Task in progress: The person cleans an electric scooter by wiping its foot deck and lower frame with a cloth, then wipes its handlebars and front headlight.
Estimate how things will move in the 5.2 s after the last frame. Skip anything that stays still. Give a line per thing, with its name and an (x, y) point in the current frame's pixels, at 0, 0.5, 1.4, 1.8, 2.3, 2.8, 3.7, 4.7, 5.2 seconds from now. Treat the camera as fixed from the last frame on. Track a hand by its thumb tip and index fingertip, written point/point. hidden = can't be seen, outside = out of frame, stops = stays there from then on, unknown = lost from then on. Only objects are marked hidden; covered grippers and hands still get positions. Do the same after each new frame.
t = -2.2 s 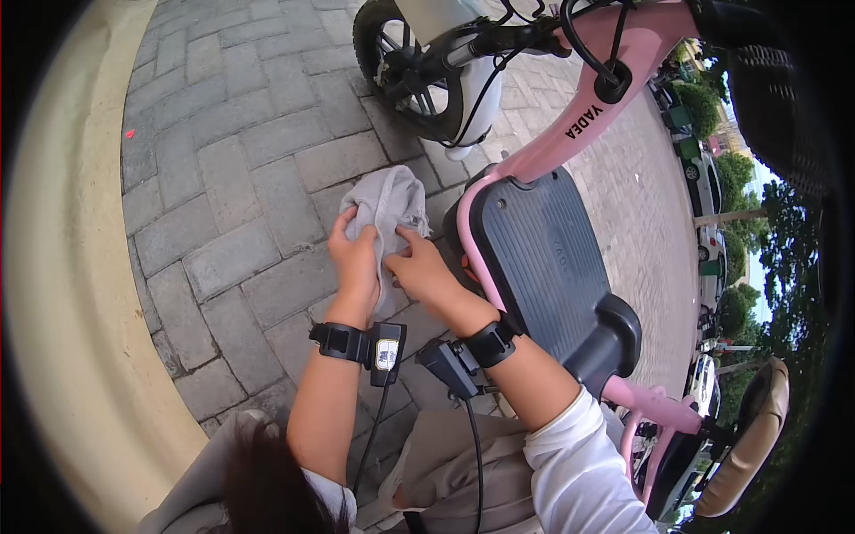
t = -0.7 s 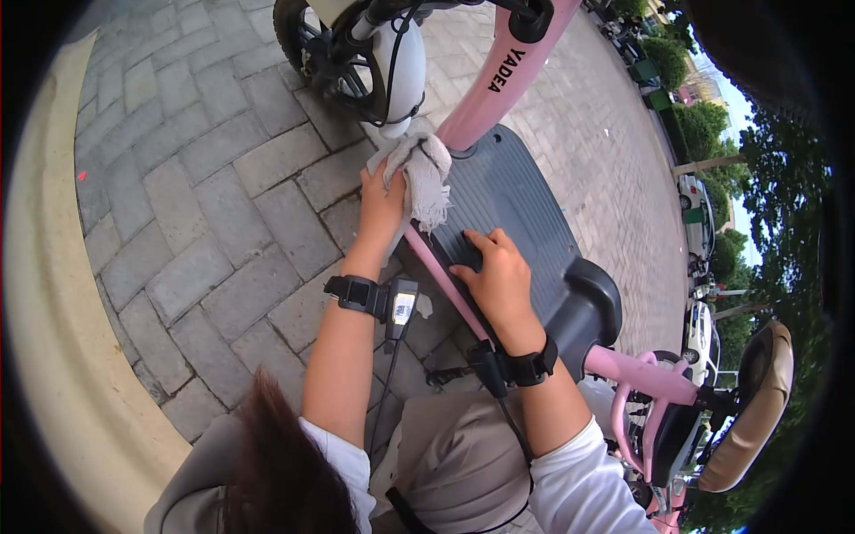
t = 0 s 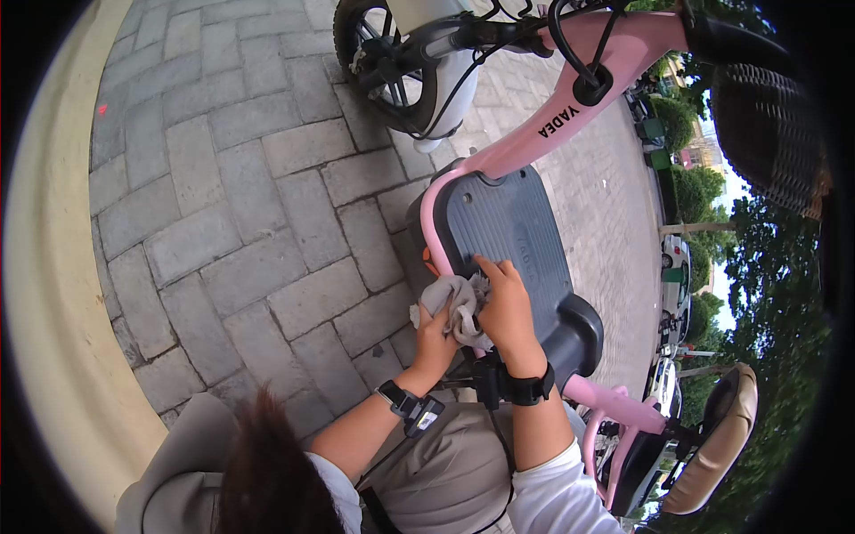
light grey frayed cloth: (456, 306) (440, 209) (422, 233) (419, 234) (445, 323) (437, 291) (451, 331) (445, 249) (460, 249)
left hand: (462, 315)/(454, 288) (421, 210)/(419, 178) (410, 241)/(399, 216) (429, 245)/(412, 222) (455, 330)/(443, 305) (447, 295)/(425, 267) (461, 339)/(449, 306) (430, 288)/(431, 270) (407, 276)/(434, 238)
right hand: (490, 293)/(484, 258) (492, 267)/(504, 237) (494, 278)/(503, 246) (488, 287)/(498, 252) (486, 295)/(501, 256) (480, 310)/(483, 278) (456, 304)/(455, 272) (468, 297)/(486, 251) (478, 292)/(493, 260)

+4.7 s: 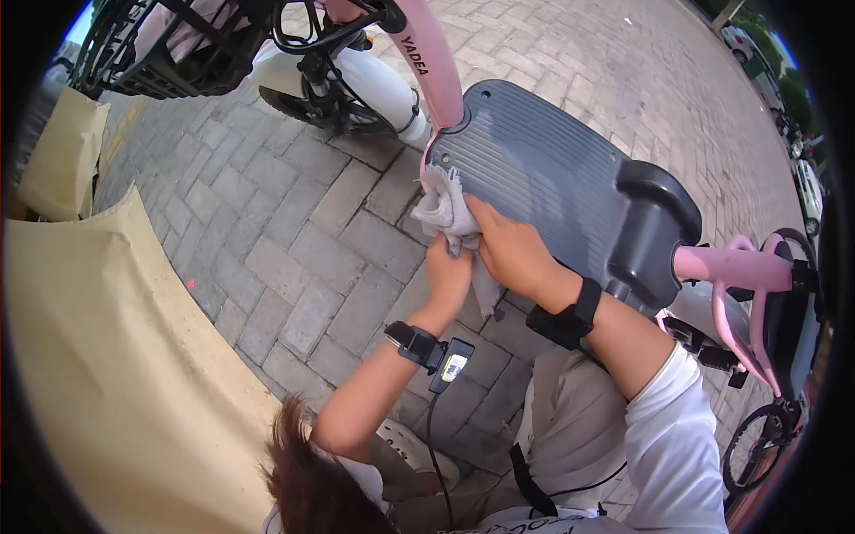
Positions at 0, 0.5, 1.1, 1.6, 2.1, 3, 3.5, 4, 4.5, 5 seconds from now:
light grey frayed cloth: (448, 214) (449, 209) (546, 231) (554, 174) (542, 189) (614, 345) (654, 325) (631, 320) (637, 269) (660, 296)
left hand: (467, 249)/(463, 233) (430, 255)/(434, 211) (523, 270)/(523, 215) (540, 223)/(538, 170) (526, 241)/(534, 191) (583, 370)/(618, 357) (590, 343)/(635, 329) (570, 341)/(605, 327) (578, 295)/(612, 269) (599, 327)/(641, 305)
right hand: (486, 242)/(467, 196) (487, 234)/(474, 202) (586, 265)/(591, 244) (600, 198)/(603, 172) (587, 201)/(590, 193) (628, 366)/(631, 347) (646, 321)/(682, 327) (615, 319)/(657, 319) (627, 273)/(658, 249) (651, 298)/(669, 287)

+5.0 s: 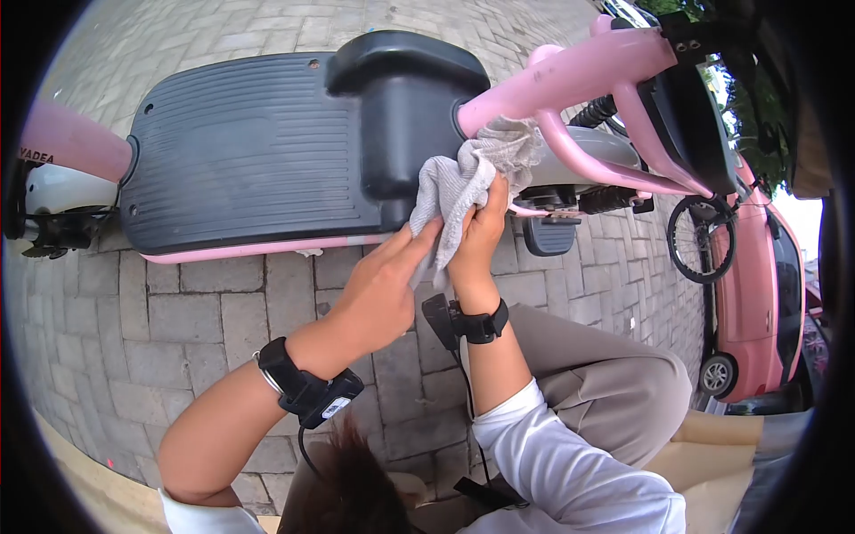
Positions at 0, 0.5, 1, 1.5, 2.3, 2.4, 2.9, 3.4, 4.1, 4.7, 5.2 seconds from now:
light grey frayed cloth: (466, 184) (425, 275) (466, 260) (390, 278) (331, 253) (424, 219) (432, 234) (271, 192) (402, 113) (429, 125) (386, 143)
left hand: (399, 279)/(438, 215) (356, 326)/(388, 275) (396, 313)/(440, 274) (345, 310)/(373, 281) (248, 276)/(254, 251) (276, 254)/(281, 208) (360, 282)/(394, 243) (275, 270)/(274, 212) (425, 165)/(387, 114) (450, 183)/(416, 118) (356, 202)/(328, 182)
right hand: (460, 192)/(479, 164) (413, 246)/(403, 225) (452, 227)/(437, 209) (397, 247)/(380, 236) (357, 228)/(361, 199) (422, 206)/(451, 170) (439, 223)/(445, 201) (285, 192)/(284, 189) (385, 142)/(397, 89) (402, 180)/(422, 112) (336, 202)/(335, 143)

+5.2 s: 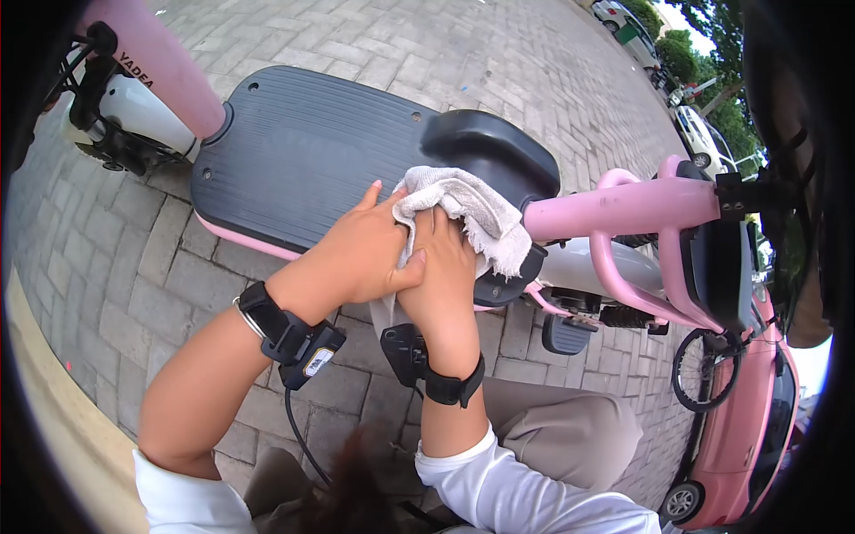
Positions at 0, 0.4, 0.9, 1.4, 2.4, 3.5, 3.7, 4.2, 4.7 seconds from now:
light grey frayed cloth: (461, 218) (345, 213) (282, 198) (247, 240) (184, 266) (333, 302) (231, 287) (399, 195) (283, 246)
left hand: (421, 260)/(398, 231) (299, 264)/(281, 231) (231, 255)/(225, 209) (229, 247)/(209, 224) (184, 273)/(161, 274) (342, 307)/(319, 303) (222, 295)/(209, 289) (258, 297)/(273, 284) (259, 310)/(269, 302)
right hand: (402, 252)/(417, 200) (284, 248)/(302, 197) (225, 239)/(246, 179) (217, 256)/(262, 204) (272, 303)/(266, 251) (342, 249)/(327, 200) (333, 275)/(336, 203) (403, 215)/(407, 165) (309, 295)/(271, 273)

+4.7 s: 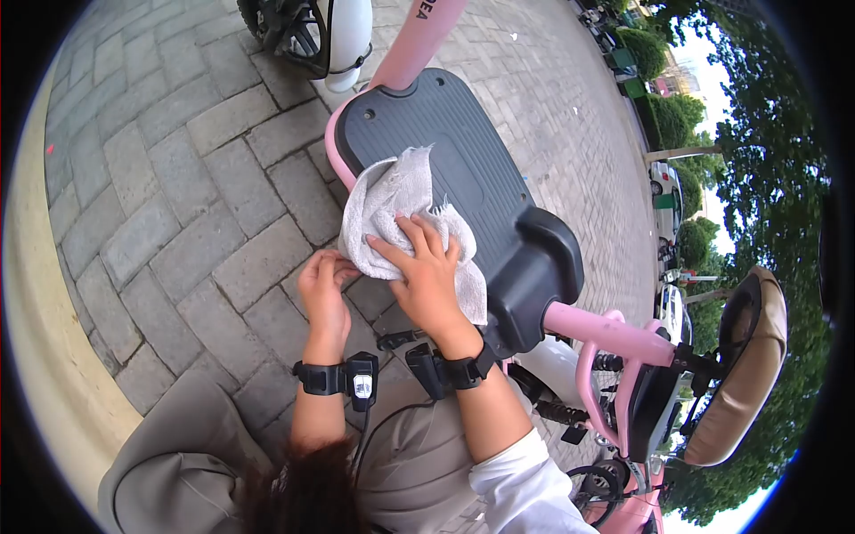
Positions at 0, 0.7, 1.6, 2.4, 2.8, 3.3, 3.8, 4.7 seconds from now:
light grey frayed cloth: (405, 224) (327, 233) (421, 267) (426, 264) (450, 296) (550, 273) (563, 255) (544, 259)
left hand: (329, 253)/(342, 253) (302, 236)/(281, 221) (438, 322)/(442, 291) (432, 306)/(428, 292) (430, 324)/(441, 308) (534, 278)/(537, 253) (472, 285)/(489, 287) (518, 274)/(544, 256)
right hand: (394, 273)/(382, 237) (419, 325)/(394, 294) (442, 306)/(434, 297) (448, 305)/(439, 297) (505, 291)/(526, 263) (544, 291)/(557, 276) (551, 287)/(579, 264) (550, 270)/(564, 249)

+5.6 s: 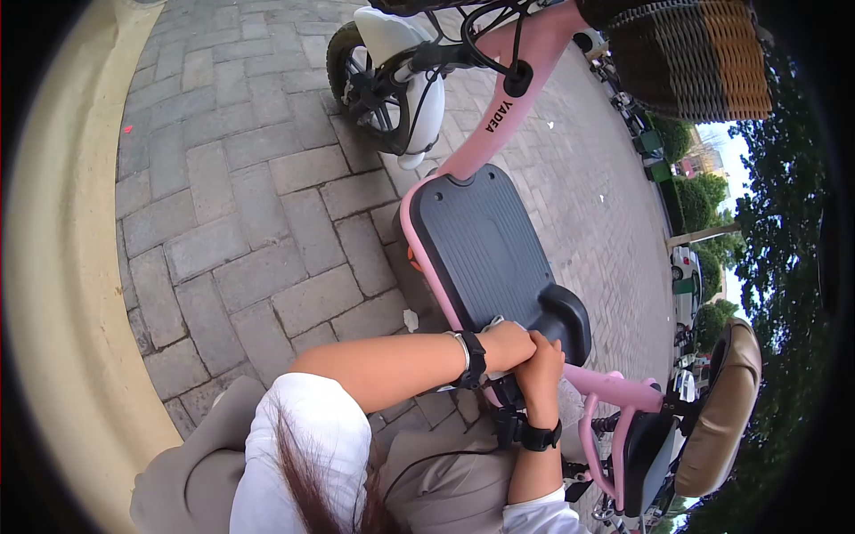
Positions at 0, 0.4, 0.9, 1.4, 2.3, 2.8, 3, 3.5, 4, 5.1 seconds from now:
light grey frayed cloth: (497, 327) (501, 335) (425, 379) hidden hidden hidden hidden hidden hidden hidden
right hand: (519, 352)/(522, 337) (513, 371)/(523, 344) (479, 386)/(483, 348) unknown

